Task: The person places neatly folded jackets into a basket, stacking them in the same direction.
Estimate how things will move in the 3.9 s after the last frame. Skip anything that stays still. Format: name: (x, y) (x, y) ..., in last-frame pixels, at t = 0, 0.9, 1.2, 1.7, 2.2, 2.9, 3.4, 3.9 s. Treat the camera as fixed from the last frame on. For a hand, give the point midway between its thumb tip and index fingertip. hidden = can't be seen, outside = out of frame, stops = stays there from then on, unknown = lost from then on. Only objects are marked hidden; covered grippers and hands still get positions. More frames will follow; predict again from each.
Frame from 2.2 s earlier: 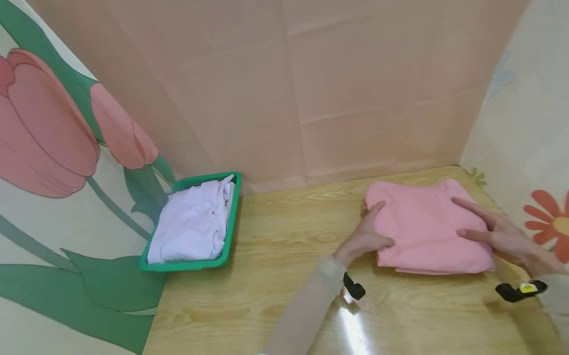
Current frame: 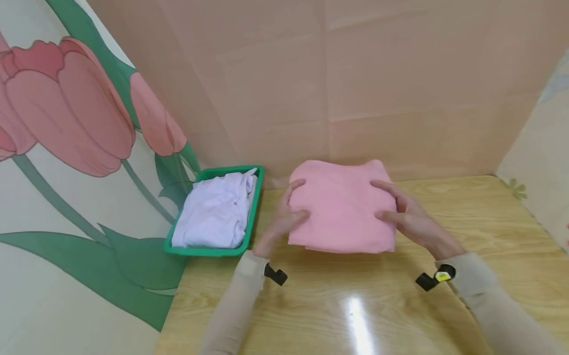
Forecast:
folded pink jacket: (341, 206) (289, 191) (271, 186) (246, 183) (224, 182) (209, 187) (211, 198) (216, 202)
left hand: (318, 196) (265, 185) (247, 179) (222, 178) (199, 176) (184, 182) (188, 192) (198, 203)
right hand: (384, 198) (331, 178) (312, 173) (286, 173) (264, 171) (246, 175) (248, 187) (251, 198)

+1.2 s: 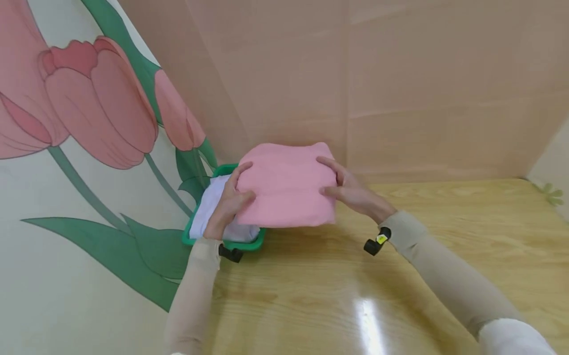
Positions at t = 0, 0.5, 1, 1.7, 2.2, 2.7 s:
folded pink jacket: (287, 185) (263, 182) (241, 179) (226, 183) (228, 195) (232, 198)
left hand: (263, 178) (239, 175) (217, 172) (202, 178) (206, 188) (215, 198)
right hand: (328, 174) (302, 173) (281, 170) (263, 174) (264, 185) (266, 196)

